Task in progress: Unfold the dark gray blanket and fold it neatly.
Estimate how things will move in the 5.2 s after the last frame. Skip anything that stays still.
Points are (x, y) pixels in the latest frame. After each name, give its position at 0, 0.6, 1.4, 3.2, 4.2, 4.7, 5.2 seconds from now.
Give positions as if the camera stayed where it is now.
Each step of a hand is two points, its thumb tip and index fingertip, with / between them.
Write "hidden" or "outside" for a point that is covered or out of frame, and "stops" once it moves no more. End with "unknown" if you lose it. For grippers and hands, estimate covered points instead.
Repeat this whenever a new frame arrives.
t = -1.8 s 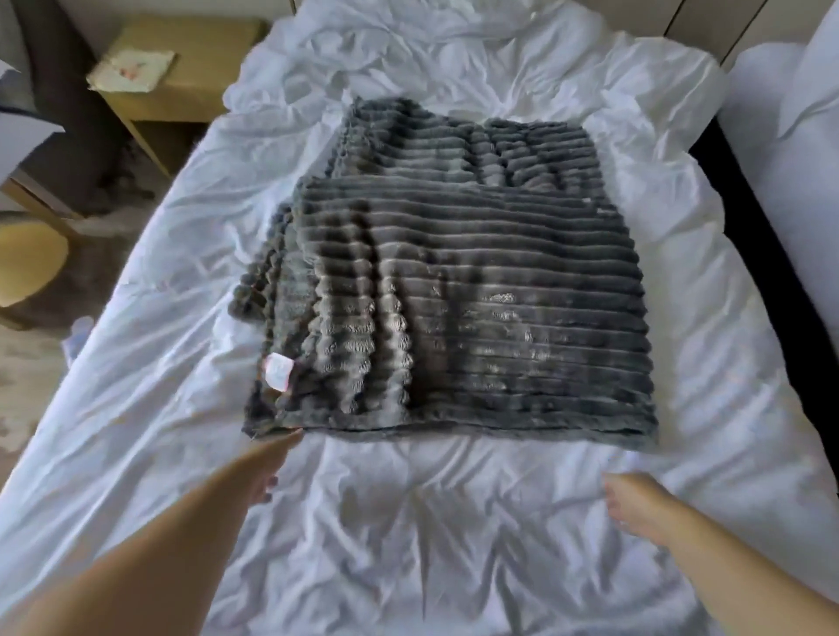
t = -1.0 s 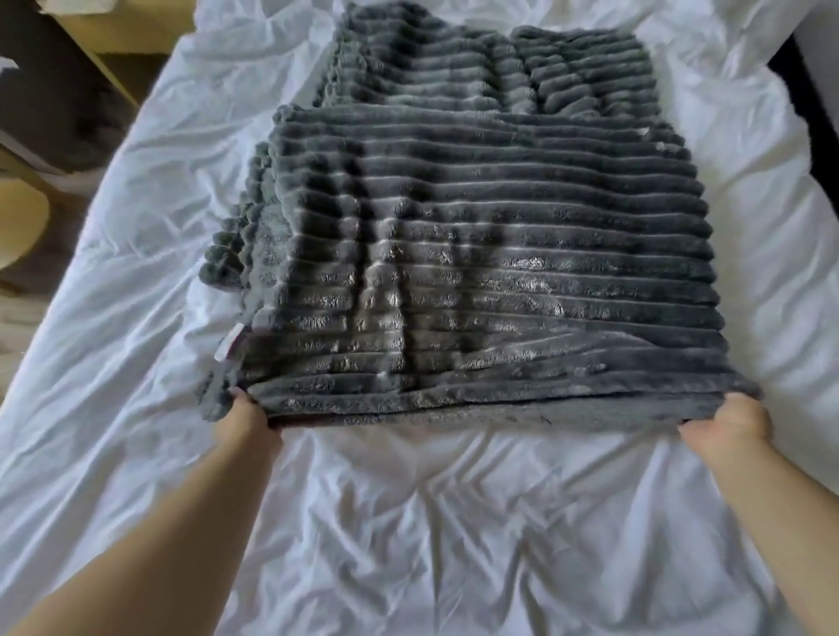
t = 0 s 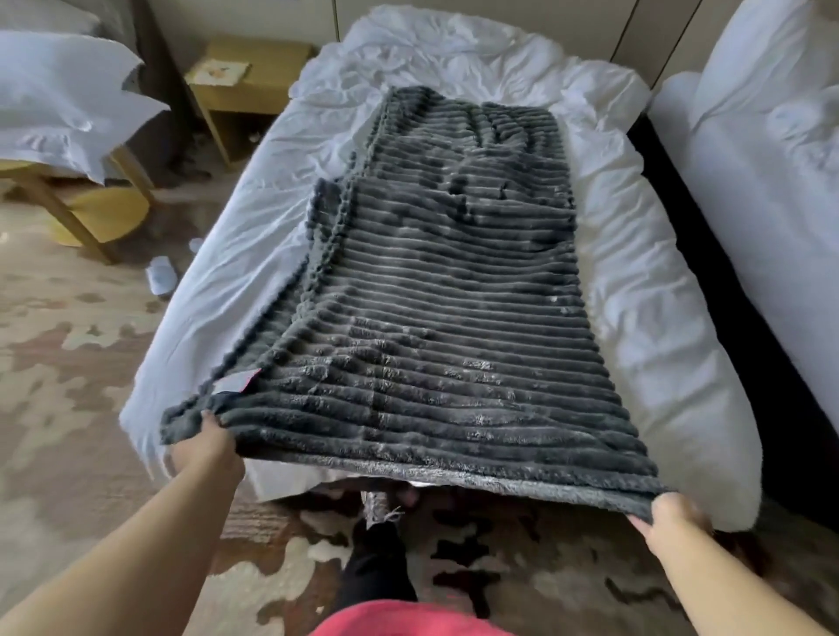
dark gray ribbed blanket: (439, 308) (447, 380) (444, 420) (447, 328) (447, 328) (445, 328) (464, 291)
left hand: (203, 412)/(203, 437) outside outside (350, 330)/(342, 333) (318, 472)/(321, 485) (308, 424)/(307, 420) (219, 405)/(244, 396)
right hand: (662, 513)/(672, 503) outside outside (594, 351)/(595, 350) (538, 477)/(531, 497) (568, 435)/(559, 442) (703, 442)/(701, 430)

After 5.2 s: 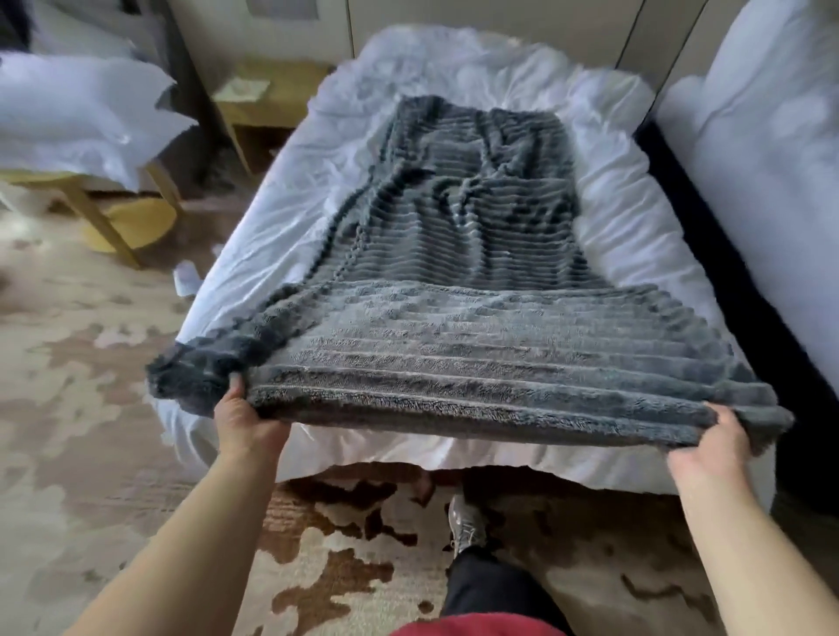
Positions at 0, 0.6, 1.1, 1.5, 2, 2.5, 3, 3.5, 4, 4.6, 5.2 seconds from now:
dark gray ribbed blanket: (472, 282) (466, 346) (467, 339) (474, 272) (463, 244) (463, 244) (464, 270) (486, 194) (494, 246) (492, 245) (464, 330)
left hand: (248, 364)/(270, 357) (207, 509)/(251, 493) (245, 447)/(287, 449) (308, 259)/(322, 273) (334, 345)/(337, 361) (331, 373)/(330, 392) (333, 355)/(347, 364) (330, 213)/(343, 214) (351, 314)/(365, 308) (341, 291)/(351, 292) (278, 416)/(291, 417)
right hand: (698, 397)/(695, 386) (707, 545)/(705, 542) (691, 537)/(701, 536) (662, 317)/(648, 319) (581, 353)/(574, 368) (562, 421)/(558, 445) (573, 396)/(564, 399) (649, 274)/(646, 271) (644, 360)/(644, 363) (663, 321)/(662, 320) (648, 472)/(653, 479)

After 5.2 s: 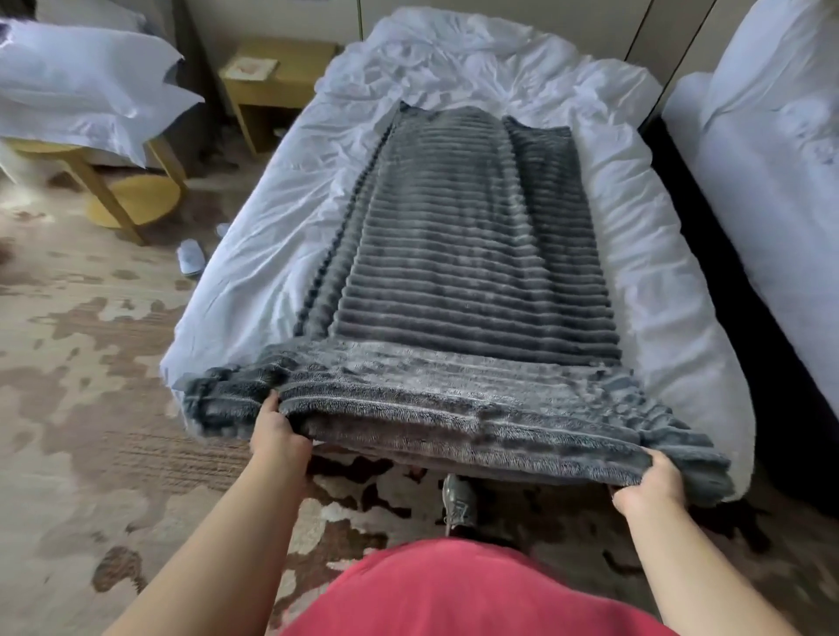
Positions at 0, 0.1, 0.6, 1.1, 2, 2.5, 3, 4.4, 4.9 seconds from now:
dark gray ribbed blanket: (465, 308) (467, 319) (470, 324) (475, 279) (467, 283) (467, 283) (467, 286) (470, 348) (472, 308)
left hand: (288, 380)/(299, 383) (287, 398)/(298, 401) (288, 395)/(300, 393) (324, 277)/(330, 281) (363, 283)/(356, 294) (334, 334)/(327, 346) (356, 321)/(372, 328) (306, 408)/(301, 423) (339, 293)/(336, 303)
right hand: (632, 443)/(636, 449) (635, 458)/(640, 464) (653, 453)/(650, 461) (645, 323)/(645, 331) (574, 296)/(566, 305) (583, 367)/(578, 380) (574, 358)/(563, 362) (605, 486)/(626, 482) (644, 335)/(655, 357)

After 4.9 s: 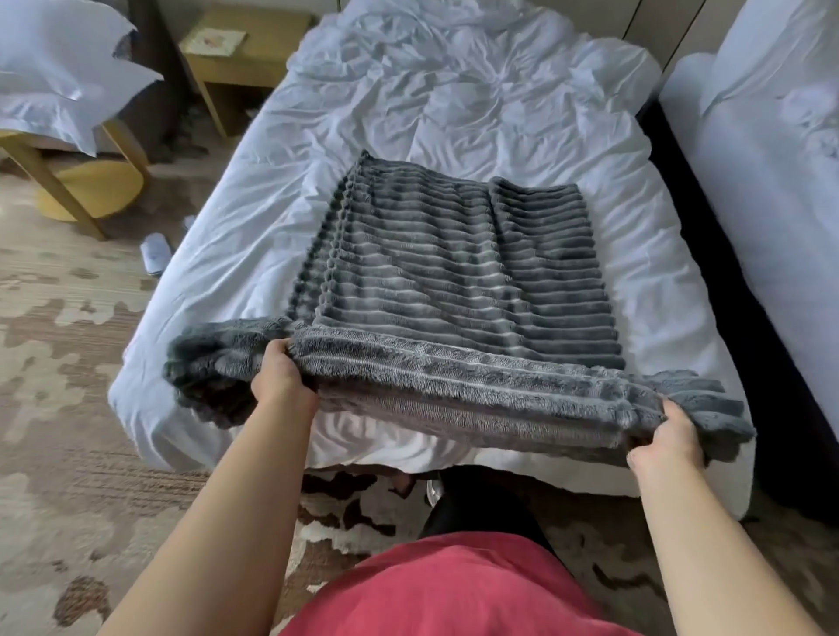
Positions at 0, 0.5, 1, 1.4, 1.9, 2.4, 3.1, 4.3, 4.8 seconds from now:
dark gray ribbed blanket: (459, 328) (452, 299) (452, 299) (452, 299) (452, 299) (452, 299) (448, 285) (437, 321) (436, 313)
left hand: (299, 339)/(298, 347) (335, 265)/(328, 279) (341, 280)/(336, 288) (339, 317)/(338, 318) (384, 232)/(385, 234) (416, 196)/(413, 180) (415, 205)/(417, 191) (328, 320)/(311, 319) (384, 296)/(388, 282)
right hand: (655, 389)/(666, 411) (591, 287)/(576, 294) (580, 309)/(570, 316) (593, 367)/(579, 362) (549, 249)/(544, 248) (487, 212)/(494, 206) (498, 227)/(505, 216) (488, 334)/(479, 324) (475, 318)/(476, 309)

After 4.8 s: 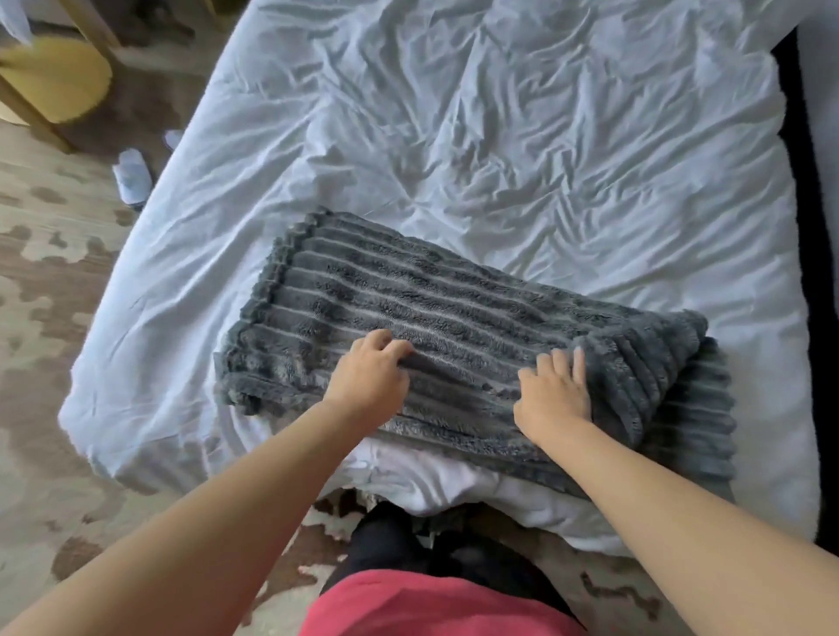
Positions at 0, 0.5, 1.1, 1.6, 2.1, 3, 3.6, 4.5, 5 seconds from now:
dark gray ribbed blanket: (465, 354) (454, 360) (450, 366) (458, 372) (458, 372) (458, 372) (458, 372) (458, 372) (449, 375)
left hand: (403, 365)/(410, 337) (465, 399)/(453, 378) (675, 424)/(626, 365) (671, 517)/(651, 443) (564, 358)/(561, 323) (270, 357)/(247, 333) (478, 374)/(456, 341) (659, 487)/(636, 421) (632, 480)/(628, 421)
right hand: (521, 392)/(522, 371) (683, 439)/(705, 460) (660, 346)/(668, 314) (653, 436)/(645, 392) (586, 366)/(595, 331) (306, 325)/(343, 292) (491, 353)/(496, 324) (666, 432)/(656, 430) (669, 428)/(666, 425)

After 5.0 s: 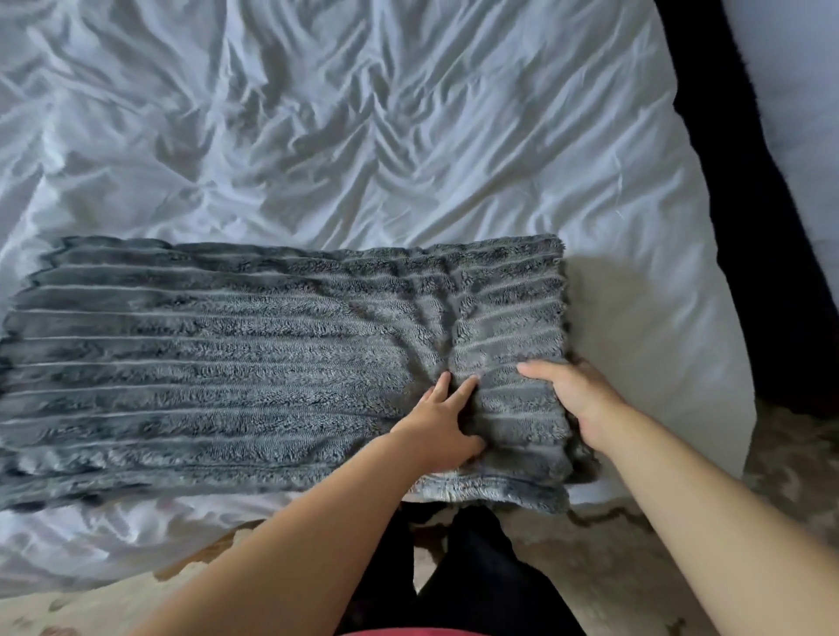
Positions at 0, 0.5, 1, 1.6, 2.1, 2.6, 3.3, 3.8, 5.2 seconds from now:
dark gray ribbed blanket: (288, 374) (241, 370) (250, 366) (270, 359) (271, 358) (255, 359) (306, 347) (276, 345) (209, 345)
left hand: (480, 442)/(478, 370) (364, 445)/(379, 417) (245, 421)/(238, 416) (336, 430)/(263, 439) (322, 470)/(311, 446) (345, 373)/(308, 358) (326, 361)/(314, 345) (317, 363)/(306, 355) (143, 375)/(167, 364)
right hand: (513, 368)/(517, 363) (323, 376)/(385, 335) (256, 393)/(258, 411) (368, 278)/(348, 227) (350, 279)/(359, 273) (317, 290)/(336, 277) (348, 262)/(338, 242) (313, 264)/(320, 253) (69, 295)/(94, 295)

